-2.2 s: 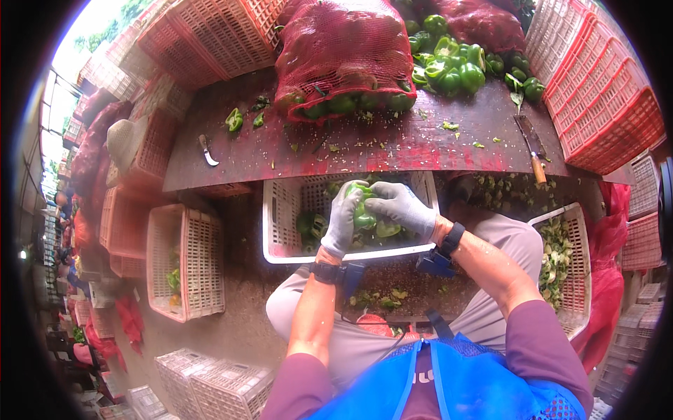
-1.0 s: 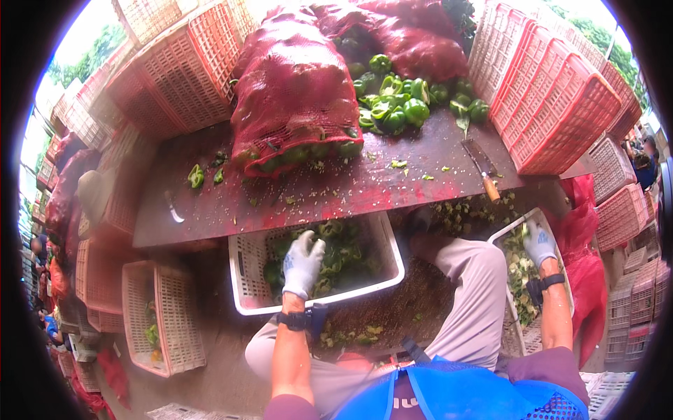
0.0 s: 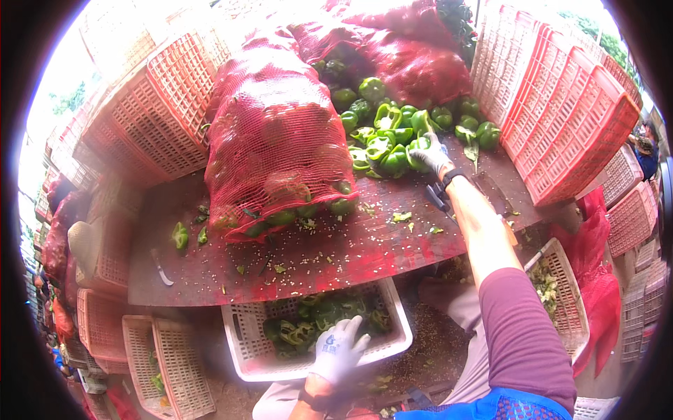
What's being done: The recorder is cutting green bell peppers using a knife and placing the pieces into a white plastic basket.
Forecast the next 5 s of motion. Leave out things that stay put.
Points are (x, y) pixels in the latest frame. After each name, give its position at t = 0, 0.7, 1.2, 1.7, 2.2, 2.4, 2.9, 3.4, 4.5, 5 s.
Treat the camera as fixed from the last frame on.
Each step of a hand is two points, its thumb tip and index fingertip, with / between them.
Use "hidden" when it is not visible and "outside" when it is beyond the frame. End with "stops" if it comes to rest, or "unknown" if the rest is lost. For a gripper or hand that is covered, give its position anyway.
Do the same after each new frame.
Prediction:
large cut green pepper: (420, 153) (328, 325) (289, 338) (303, 350) (321, 346) (325, 352) (331, 358) hidden hidden hidden
green pepper half: hidden hidden (351, 371) (419, 211) (416, 249) (416, 249) (416, 249) (421, 211) (326, 334) hidden
left hand: (366, 341)/(357, 321) (343, 325)/(321, 291) (258, 320)/(284, 308) (273, 326)/(301, 310) (333, 337)/(321, 302) (339, 346)/(334, 308) (327, 345)/(330, 307) (308, 315)/(299, 300) (318, 321)/(319, 304) (357, 318)/(348, 303)
right hand: (409, 154)/(426, 134) (342, 331)/(328, 284) (353, 361)/(371, 357) (400, 231)/(388, 216) (338, 336)/(328, 318) (341, 338)/(337, 320) (366, 290)/(364, 286) (417, 213)/(424, 206) (338, 320)/(335, 315) (533, 272)/(532, 264)

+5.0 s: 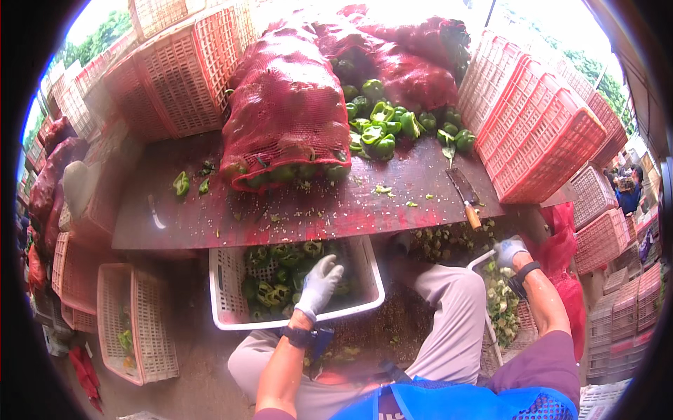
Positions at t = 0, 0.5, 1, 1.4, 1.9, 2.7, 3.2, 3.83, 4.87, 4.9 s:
white basket of pepper scraps: (505, 304) (505, 304) (505, 304) (505, 304) (505, 304) (505, 304) (499, 292) (510, 290) stops
green pepper half: hidden (375, 135) (376, 158) (318, 258) (313, 272) hidden hidden hidden hidden hidden
long green pepper piece: hidden hidden hidden hidden hidden hidden (447, 321) hidden (439, 253) (427, 249)
cut green pepper: hidden hidden (393, 146) (405, 169) stops
left hand: (338, 270)/(331, 260) (348, 288)/(341, 270) (344, 275)/(337, 259) (303, 244)/(311, 233) (304, 258)/(315, 256) (299, 264)/(308, 258) (293, 266)/(301, 259) (300, 277)/(307, 276) (309, 271)/(315, 268) (308, 270)/(315, 267)
right hand: (497, 258)/(496, 252) (370, 142)/(373, 128) (376, 162)/(377, 153) (325, 266)/(319, 248) (330, 284)/(327, 274) (467, 240)/(472, 230) (483, 322)/(482, 321) (431, 335)/(425, 329) (453, 251)/(432, 239) (443, 246)/(423, 233)

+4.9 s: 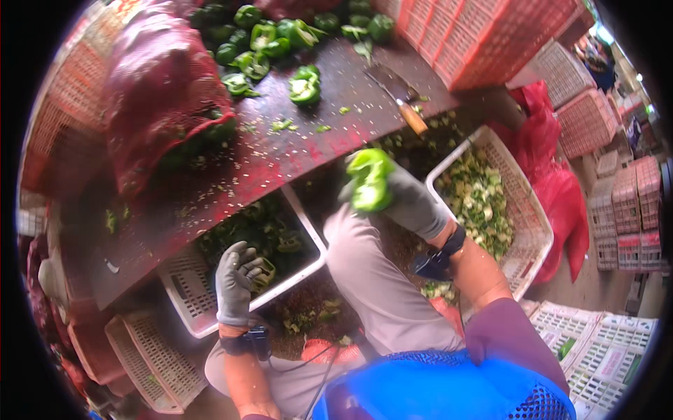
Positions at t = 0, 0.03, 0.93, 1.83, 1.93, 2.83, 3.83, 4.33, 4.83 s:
white basket of pepper scraps: (489, 210) (489, 210) (489, 210) (489, 210) (489, 210) (489, 210) (475, 207) (465, 181) (442, 191)
long green pepper piece: (369, 181) (348, 182) hidden hidden hidden hidden hidden hidden hidden
cut green pepper: (305, 85) (305, 85) (300, 78) (217, 260) (222, 257) (211, 263) (238, 255) (246, 255) hidden
left hand: (230, 254)/(239, 245) (229, 253)/(238, 243) (208, 264)/(217, 251) (199, 259)/(212, 239) (204, 255)/(212, 239) (200, 257)/(196, 246) (244, 254)/(239, 246) (252, 253)/(245, 250) (263, 254)/(258, 246)
right hand: (377, 180)/(347, 168) (354, 182)/(328, 167) (299, 90)/(305, 81) (236, 272)/(216, 259) (235, 265)/(221, 250) (235, 222)/(232, 211) (514, 268)/(513, 273) (494, 247)/(491, 245) (398, 110)/(396, 88)

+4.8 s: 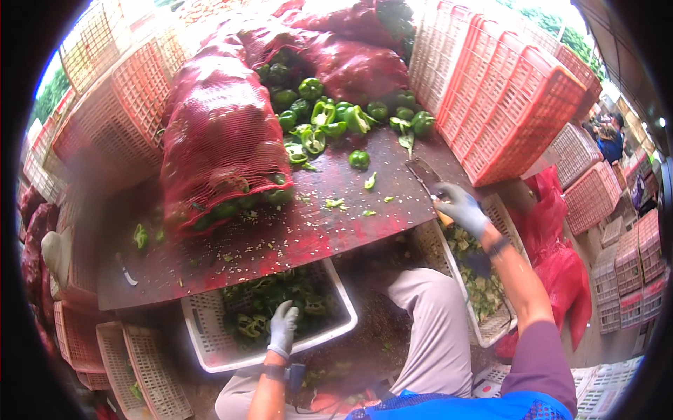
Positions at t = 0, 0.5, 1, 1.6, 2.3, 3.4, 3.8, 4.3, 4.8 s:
small green pepper piece: (359, 160) (348, 163) (259, 307) (274, 318) hidden hidden hidden hidden hidden
cut green pepper: (356, 120) (356, 120) (356, 120) (356, 120) (356, 120) (280, 297) (272, 306) (266, 300) (271, 300)
left hand: (292, 312)/(287, 305) (294, 310)/(293, 301) (247, 298)/(257, 293) (261, 303)/(270, 298) (296, 300)/(279, 289) (259, 299)/(274, 285) (246, 313)/(254, 301) (248, 312)/(248, 298) (256, 306)/(250, 290)
right hand: (436, 208)/(436, 189) (347, 171)/(342, 164) (282, 318)/(264, 293) (271, 314)/(268, 309) (442, 215)/(443, 197) (285, 308)/(275, 284) (288, 326)/(262, 322) (269, 322)/(252, 316) (356, 247)/(349, 239)

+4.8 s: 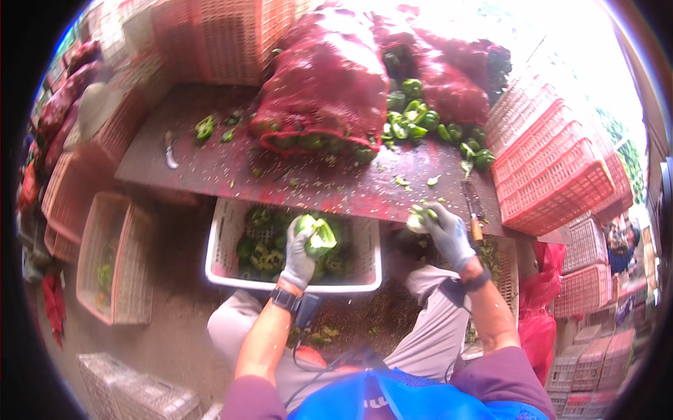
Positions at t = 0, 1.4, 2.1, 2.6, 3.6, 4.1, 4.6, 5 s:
green pepper half: hidden (361, 190) (329, 243) (334, 245) hidden hidden hidden hidden
green pepper piece: hidden hidden hidden (471, 152) (471, 152) (463, 150) (424, 158) (322, 238)
left hand: (306, 233)/(303, 218) (323, 227)/(341, 228) (316, 231)/(327, 230) (324, 231)/(339, 232) (333, 253)/(332, 246) (339, 265)/(336, 258) (310, 228)/(312, 228) (322, 235)/(320, 224)
right hand: (423, 217)/(418, 209) (379, 208)/(376, 200) (327, 270)/(331, 255) (329, 277)/(334, 263) (467, 194)/(472, 187) (462, 159)/(465, 153) (434, 168)/(429, 161) (338, 251)/(334, 245)

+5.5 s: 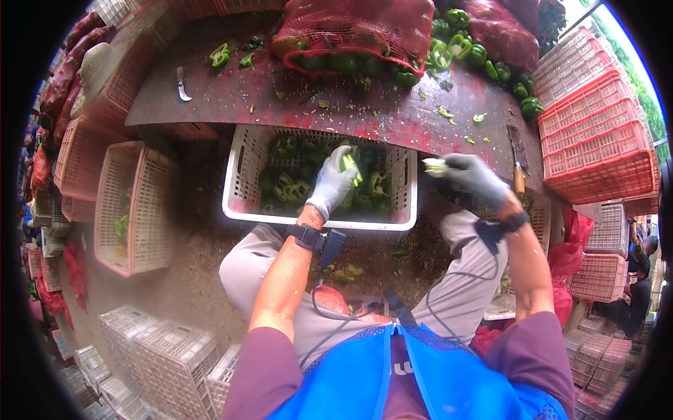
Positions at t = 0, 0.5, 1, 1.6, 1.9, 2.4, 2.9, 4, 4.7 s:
white basket of pepper scraps: (520, 247) (520, 247) (520, 247) (520, 247) (520, 247) (520, 247) (517, 253) (530, 220) (530, 220)
hollow green pepper half: (440, 56) (440, 56) (439, 56) (384, 156) (362, 176) (361, 174) (366, 181) (350, 179) hidden
left hand: (356, 173)/(352, 151) (373, 183)/(373, 177) (373, 189)/(371, 180) (368, 156)/(375, 150) (364, 174)/(359, 163) (360, 174)/(356, 165) (368, 178)/(360, 170) (350, 176)/(327, 166) (367, 183)/(364, 181)
right hand: (442, 173)/(437, 176) (516, 184)/(518, 173) (437, 71)/(435, 64) (392, 188)/(393, 180) (447, 122)/(445, 117) (454, 99)/(453, 99) (539, 246)/(549, 235) (412, 140)/(408, 128) (417, 62)/(422, 60)

